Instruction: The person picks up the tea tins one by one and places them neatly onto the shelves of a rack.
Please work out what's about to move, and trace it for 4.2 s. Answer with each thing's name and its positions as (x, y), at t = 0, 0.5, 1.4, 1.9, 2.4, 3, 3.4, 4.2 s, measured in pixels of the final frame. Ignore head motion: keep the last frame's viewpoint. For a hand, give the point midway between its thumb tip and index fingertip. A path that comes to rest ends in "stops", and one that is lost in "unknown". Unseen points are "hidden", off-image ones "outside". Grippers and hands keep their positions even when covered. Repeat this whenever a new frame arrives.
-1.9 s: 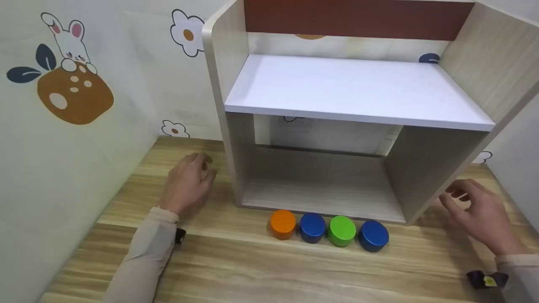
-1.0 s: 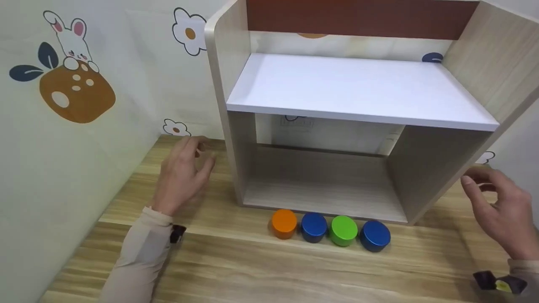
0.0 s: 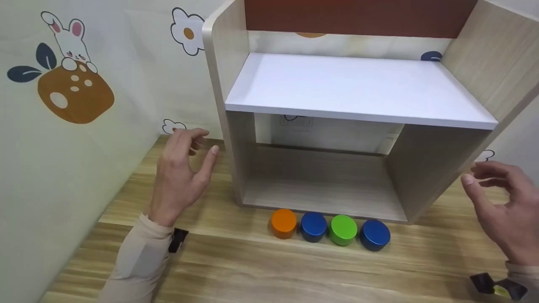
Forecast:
left hand: (209, 143) (222, 150) (251, 169) (269, 184) (277, 193) (283, 200) (284, 202) (276, 196)
right hand: (468, 172) (459, 179) (443, 189) (436, 194) (429, 193) stops

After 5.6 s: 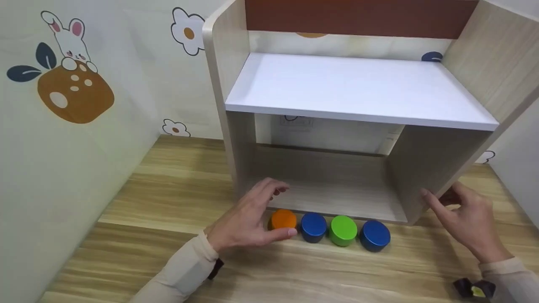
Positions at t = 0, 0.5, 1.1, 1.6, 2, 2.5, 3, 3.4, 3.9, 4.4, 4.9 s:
left hand: (291, 213) (289, 215) (284, 216) (283, 220) (282, 224) (284, 226) stops

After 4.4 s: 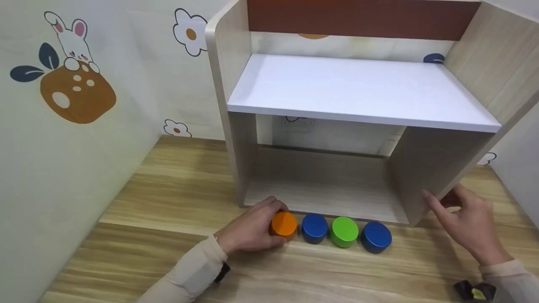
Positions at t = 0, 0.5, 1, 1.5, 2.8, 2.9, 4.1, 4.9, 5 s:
orange tea tin: (284, 226) (284, 226) (284, 226) (282, 221) (289, 184) (287, 183) (275, 180) (277, 184) (277, 185)
left hand: (284, 230) (283, 231) (283, 230) (282, 224) (288, 187) (286, 186) (274, 183) (273, 187) (273, 187)

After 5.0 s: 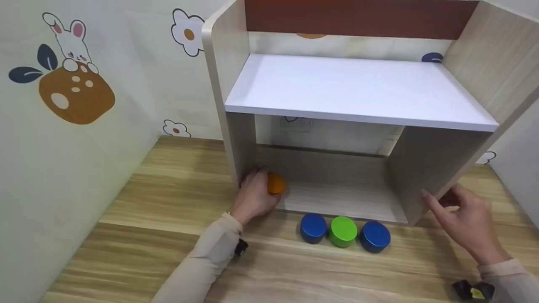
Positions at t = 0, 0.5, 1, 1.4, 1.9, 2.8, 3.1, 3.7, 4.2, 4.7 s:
left hand: (272, 187) (271, 189) (271, 190) (270, 188) (270, 181) (303, 197) (314, 210) (318, 224) (318, 229) (315, 231)

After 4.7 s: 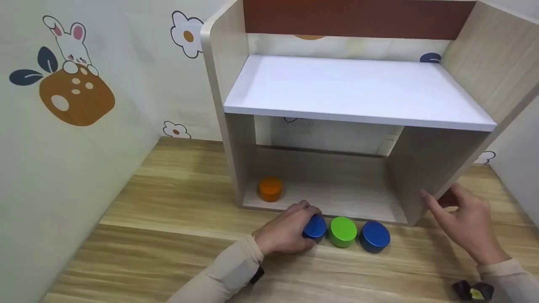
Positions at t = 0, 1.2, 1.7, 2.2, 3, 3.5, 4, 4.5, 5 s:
blue tea tin: (314, 228) (314, 210) (317, 198) (316, 192) (314, 192) (312, 192) stops
left hand: (315, 231) (315, 213) (316, 200) (314, 196) (311, 196) (309, 196) (308, 195) (308, 195) (311, 190)

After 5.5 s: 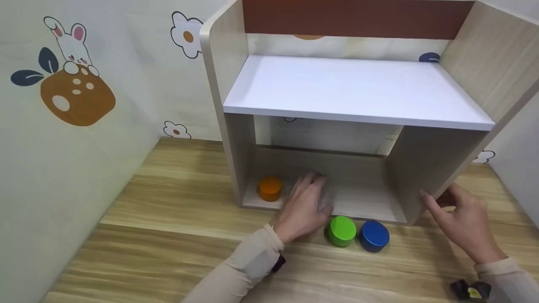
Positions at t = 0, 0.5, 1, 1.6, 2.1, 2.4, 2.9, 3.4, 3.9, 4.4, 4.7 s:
green tea tin: (342, 231) (342, 231) (342, 231) (343, 230) (343, 230) (342, 230) (343, 224) (350, 212) (358, 202) (357, 197) (355, 198)
left hand: (326, 194) (348, 215) (351, 227) (344, 234) (340, 236) (340, 234) (339, 229) (349, 216) (355, 206) (355, 201) (353, 202)

